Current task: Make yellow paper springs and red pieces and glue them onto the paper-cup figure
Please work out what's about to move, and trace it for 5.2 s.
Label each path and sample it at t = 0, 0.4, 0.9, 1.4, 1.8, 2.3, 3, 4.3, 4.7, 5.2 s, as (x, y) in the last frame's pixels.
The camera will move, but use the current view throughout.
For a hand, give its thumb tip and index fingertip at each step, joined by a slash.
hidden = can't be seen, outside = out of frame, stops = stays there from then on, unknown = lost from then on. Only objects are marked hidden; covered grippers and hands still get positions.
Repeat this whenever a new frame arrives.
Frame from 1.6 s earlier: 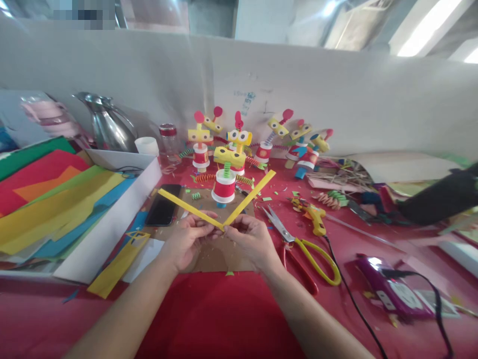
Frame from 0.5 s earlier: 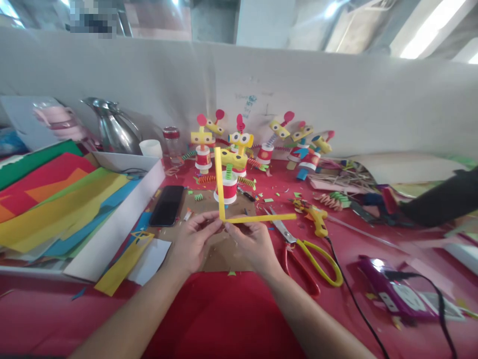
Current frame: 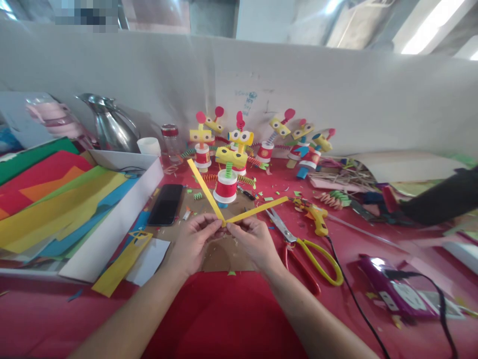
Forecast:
left hand: (225, 222)/(222, 221) (225, 223)/(225, 228) (223, 223)/(222, 223) (226, 230)/(224, 230) (229, 230)/(225, 231) (225, 221)/(222, 221) (227, 223)/(224, 226) (228, 233)/(226, 231) (227, 235)/(225, 231) (231, 232)/(225, 234)
right hand: (227, 224)/(223, 223) (227, 225)/(226, 227) (229, 220)/(231, 224) (226, 227)/(230, 230) (227, 227)/(229, 230) (228, 223)/(226, 222) (229, 223)/(229, 226) (231, 227)/(235, 231) (229, 229)/(232, 231) (226, 229)/(227, 230)

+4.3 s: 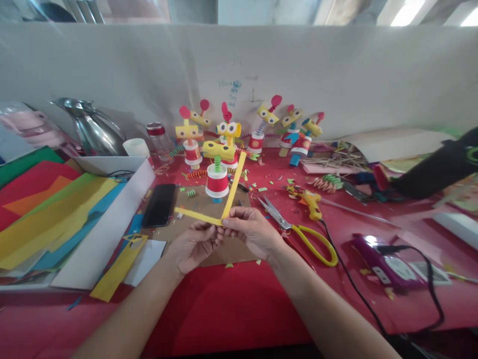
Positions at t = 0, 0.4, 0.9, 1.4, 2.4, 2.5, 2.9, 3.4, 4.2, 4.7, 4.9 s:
yellow paper strips (folded spring): (222, 223) (220, 226) (220, 224) (217, 216) (222, 228) (222, 226) (214, 216) (217, 218) (220, 226) (214, 217) (213, 215)
left hand: (219, 228)/(218, 226) (219, 229)/(217, 226) (222, 226)/(217, 228) (216, 218)/(214, 216) (223, 227)/(218, 227) (222, 225)/(218, 226) (213, 215)/(211, 216) (218, 217)/(215, 217) (219, 224)/(215, 222) (212, 214)/(210, 214) (211, 213)/(208, 213)
right hand: (220, 221)/(225, 224) (219, 223)/(223, 225) (216, 224)/(219, 225) (219, 219)/(221, 216) (221, 228)/(224, 216) (220, 225)/(224, 215) (215, 225)/(216, 220) (220, 219)/(218, 224) (219, 225)/(219, 225) (217, 227)/(216, 216) (215, 224)/(214, 215)

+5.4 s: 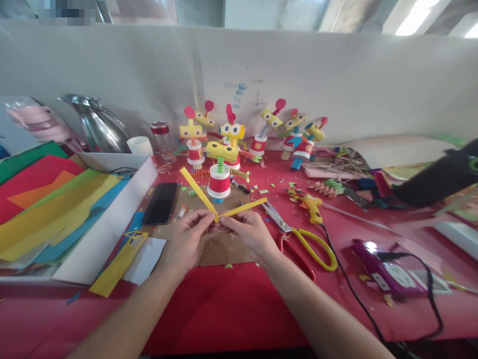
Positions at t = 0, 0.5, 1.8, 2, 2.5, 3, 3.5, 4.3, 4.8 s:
left hand: (216, 216)/(215, 215) (218, 217)/(216, 218) (218, 216)/(214, 214) (216, 215)/(213, 213) (216, 215)/(213, 213) (217, 217)/(216, 213) (219, 218)/(218, 219) (223, 223)/(219, 224) (217, 218)/(214, 217)

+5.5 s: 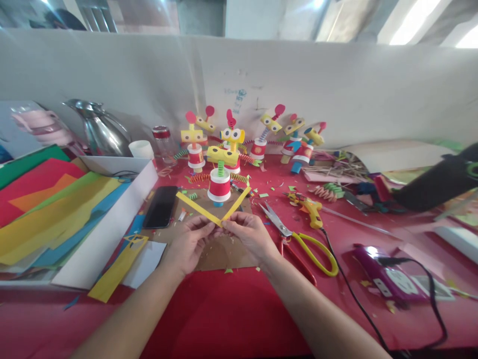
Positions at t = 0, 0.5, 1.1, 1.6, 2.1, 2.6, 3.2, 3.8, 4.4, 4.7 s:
right hand: (222, 222)/(224, 225) (222, 224)/(223, 223) (221, 223)/(218, 222) (218, 229)/(220, 229) (217, 226)/(218, 217) (218, 221)/(218, 221) (220, 221)/(220, 224) (220, 221)/(222, 225) (221, 222)/(223, 225) (220, 222)/(219, 221)

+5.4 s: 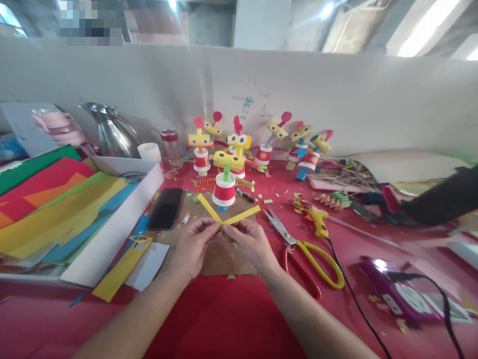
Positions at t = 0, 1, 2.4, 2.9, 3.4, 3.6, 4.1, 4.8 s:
yellow paper strips (folded spring): (223, 224) (225, 230) (225, 230) (224, 228) (217, 221) (220, 224) (223, 226) (227, 234)
left hand: (221, 224)/(218, 223) (224, 228)/(222, 224) (224, 231)/(221, 227) (225, 229)/(221, 224) (219, 222)/(215, 216) (221, 224)/(218, 220) (223, 226)/(219, 224) (227, 234)/(223, 228)

